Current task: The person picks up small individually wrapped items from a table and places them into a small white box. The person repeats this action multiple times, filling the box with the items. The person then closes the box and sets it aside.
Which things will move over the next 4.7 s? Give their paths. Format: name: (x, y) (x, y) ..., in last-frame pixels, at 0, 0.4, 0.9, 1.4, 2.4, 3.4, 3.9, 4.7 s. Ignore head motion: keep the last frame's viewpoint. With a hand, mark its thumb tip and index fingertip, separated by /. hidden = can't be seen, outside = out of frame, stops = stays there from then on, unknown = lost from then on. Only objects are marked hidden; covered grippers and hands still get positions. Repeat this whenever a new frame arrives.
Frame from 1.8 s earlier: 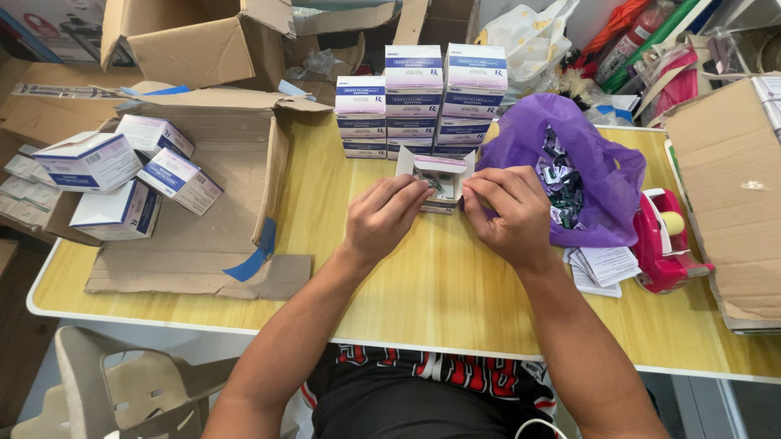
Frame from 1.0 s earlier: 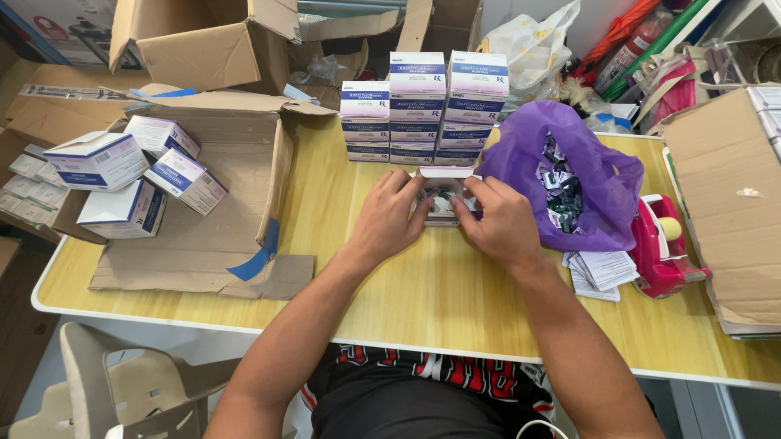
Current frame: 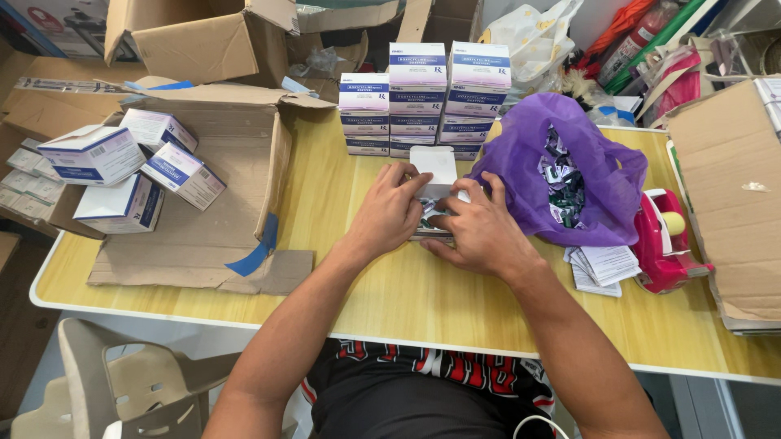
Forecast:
handful of wrapped green capsules: hidden hidden hidden hidden (579, 179) (566, 182) (449, 259) (434, 253)
left hand: (413, 202)/(429, 176) (418, 185)/(434, 162) (574, 193)/(596, 159) (535, 222)/(577, 147) (556, 183)/(572, 167) (545, 190)/(562, 162) (452, 266)/(453, 242) (422, 270)/(425, 232)
right hand: (428, 246)/(440, 228) (436, 233)/(438, 203) (559, 209)/(568, 177) (550, 232)/(583, 147) (566, 196)/(576, 161) (547, 187)/(566, 149) (448, 271)/(451, 233) (443, 273)/(443, 241)

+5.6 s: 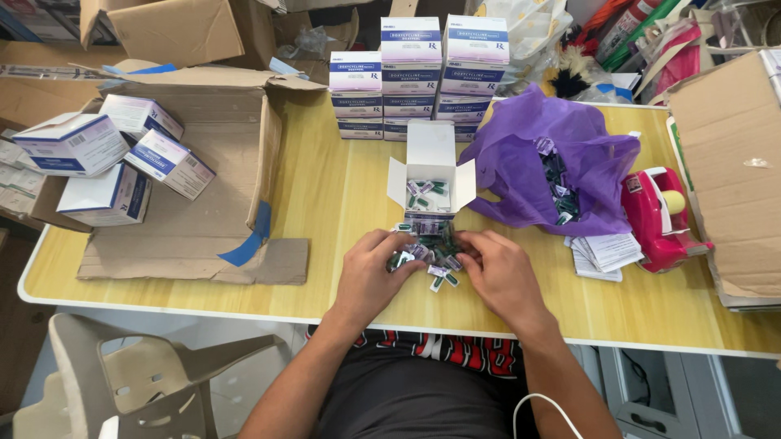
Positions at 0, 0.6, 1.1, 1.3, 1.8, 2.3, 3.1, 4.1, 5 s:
wrapped green capsule: hidden hidden (444, 244) (473, 243) hidden hidden hidden hidden hidden
wrapped green capsule: hidden hidden hidden hidden hidden (454, 271) (437, 194) hidden hidden
left hand: (423, 265)/(411, 240) (428, 232)/(416, 222) (425, 218)/(426, 209) (408, 274)/(405, 258) (405, 256)/(405, 253) (426, 214)/(424, 202) (403, 288)/(406, 275) (420, 208)/(427, 198) (427, 310)/(425, 288)
right hand: (460, 255)/(457, 234) (449, 254)/(443, 238) (449, 258)/(445, 248) (470, 251)/(481, 247) (440, 276)/(439, 256) (462, 270)/(461, 256) (444, 209)/(447, 197) (451, 206)/(455, 200) (447, 280)/(446, 265)

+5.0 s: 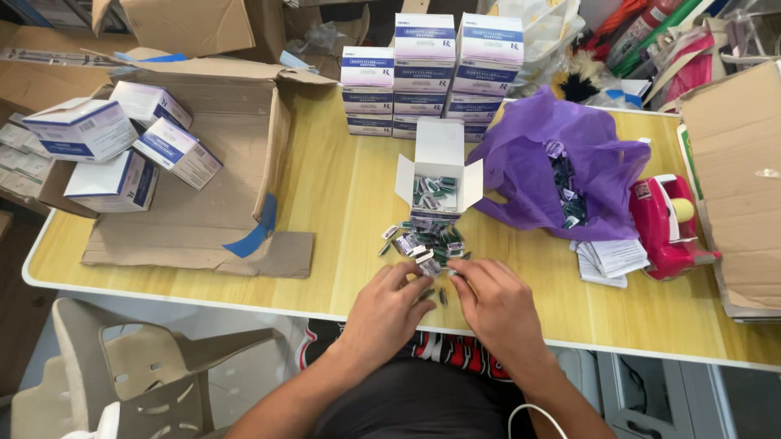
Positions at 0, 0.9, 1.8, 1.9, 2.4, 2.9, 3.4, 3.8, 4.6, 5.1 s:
wrapped green capsule: hidden hidden hidden hidden (447, 254) (480, 212) hidden hidden hidden hidden
wrapped green capsule: hidden hidden hidden hidden hidden hidden hidden (451, 272) (477, 227) (461, 181)
left hand: (432, 305)/(430, 282) (437, 225)/(440, 210) (434, 223)/(433, 209) (431, 263)/(428, 243) (414, 264)/(415, 253) (419, 217)/(415, 206) (449, 284)/(449, 266) (435, 279)/(438, 271) (408, 300)/(422, 292) (432, 183)/(433, 165)
right hand: (453, 276)/(453, 260) (454, 219)/(456, 206) (463, 222)/(468, 209) (456, 263)/(462, 245) (448, 267)/(451, 254) (476, 220)/(493, 212) (467, 269)/(464, 250) (455, 283)/(457, 264) (475, 238)/(483, 234) (465, 203)/(474, 196)

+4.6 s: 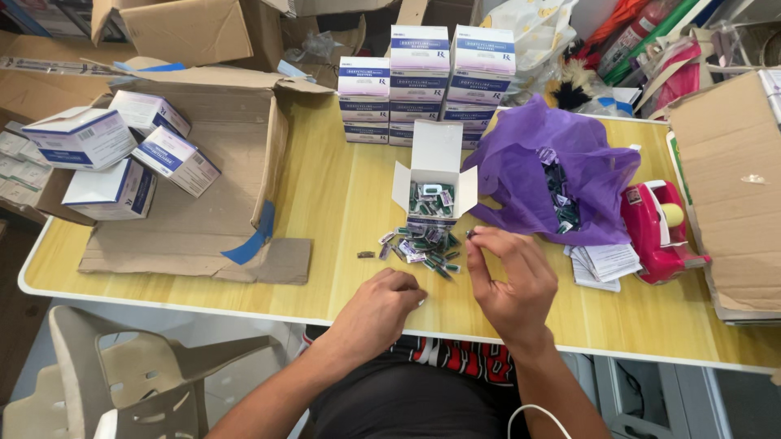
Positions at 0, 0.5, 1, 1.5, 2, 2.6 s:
wrapped green capsule: (471, 233) (456, 189) hidden hidden hidden hidden
wrapped green capsule: hidden hidden (444, 269) (456, 244) hidden hidden
left hand: (406, 306)/(419, 298) (428, 192)/(429, 175) (424, 275)/(439, 263) (421, 258)/(425, 252) (428, 254)/(430, 238) (414, 272)/(424, 263)
right hand: (469, 244)/(477, 240) (459, 210)/(467, 204) (451, 271)/(451, 261) (466, 251)/(467, 239) (448, 241)/(447, 227) (442, 274)/(444, 264)

